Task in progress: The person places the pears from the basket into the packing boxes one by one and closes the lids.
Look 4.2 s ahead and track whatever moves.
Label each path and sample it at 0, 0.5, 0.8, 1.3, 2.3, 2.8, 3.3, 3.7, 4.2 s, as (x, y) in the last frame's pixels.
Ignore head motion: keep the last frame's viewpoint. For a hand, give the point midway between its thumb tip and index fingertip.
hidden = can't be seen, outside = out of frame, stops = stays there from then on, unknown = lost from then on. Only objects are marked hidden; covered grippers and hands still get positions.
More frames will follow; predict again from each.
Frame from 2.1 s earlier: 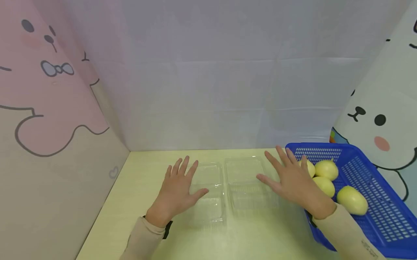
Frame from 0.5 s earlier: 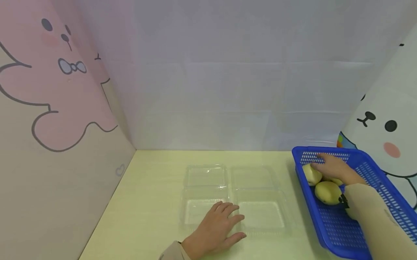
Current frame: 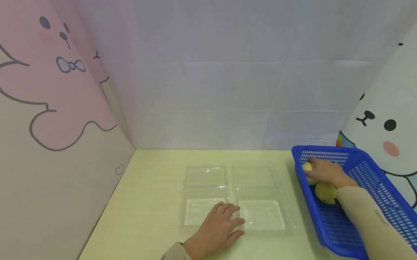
yellow pear: (311, 172) (311, 172) (310, 171) (320, 161) (264, 199) (255, 213) (255, 215) stops
right hand: (306, 166) (307, 172) (307, 171) (317, 159) (259, 199) (249, 213) (249, 209) (260, 184) (300, 160)

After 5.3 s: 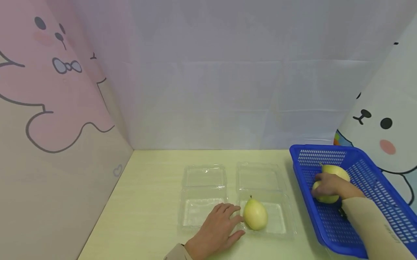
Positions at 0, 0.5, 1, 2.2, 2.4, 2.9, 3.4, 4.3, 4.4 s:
yellow pear: hidden hidden (327, 186) (275, 205) (273, 209) (269, 212) (271, 213) (273, 208) (273, 208)

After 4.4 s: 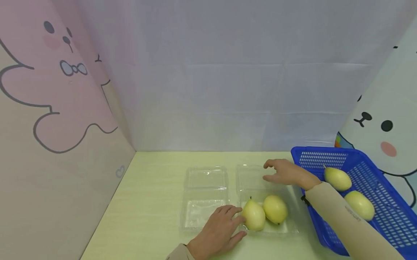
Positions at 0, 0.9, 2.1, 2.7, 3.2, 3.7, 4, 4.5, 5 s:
clear plastic clamshell box: (264, 203) (264, 203) (265, 200) (267, 206) (265, 210) stops
right hand: (263, 175) (257, 171) (265, 155) (273, 181) (279, 217) (275, 230) (280, 230) (277, 228) (277, 227)

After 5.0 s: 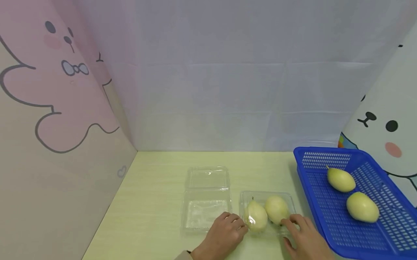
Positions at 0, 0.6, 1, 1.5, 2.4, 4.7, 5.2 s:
left hand: (243, 229) (243, 231) (245, 234) (236, 220) (217, 210) (207, 230) (206, 231)
right hand: (279, 228) (281, 232) (277, 232) (272, 214) (278, 187) unknown

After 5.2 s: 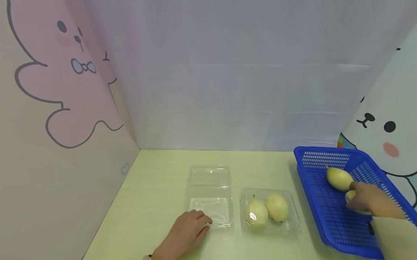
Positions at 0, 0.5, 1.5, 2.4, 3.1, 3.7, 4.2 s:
yellow pear: hidden hidden (282, 178) (226, 207) (220, 217) stops

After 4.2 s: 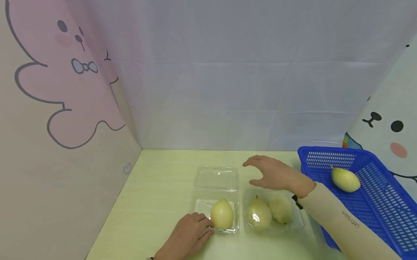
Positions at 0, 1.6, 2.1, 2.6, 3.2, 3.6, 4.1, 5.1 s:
yellow pear: (345, 180) (343, 177) (343, 179) (331, 172) (310, 161) (271, 169) (222, 194) (204, 205)
left hand: (212, 231) (211, 231) (211, 231) (212, 231) (212, 231) (212, 231) (209, 230) (204, 232)
right hand: (246, 176) (334, 174) (338, 179) unknown

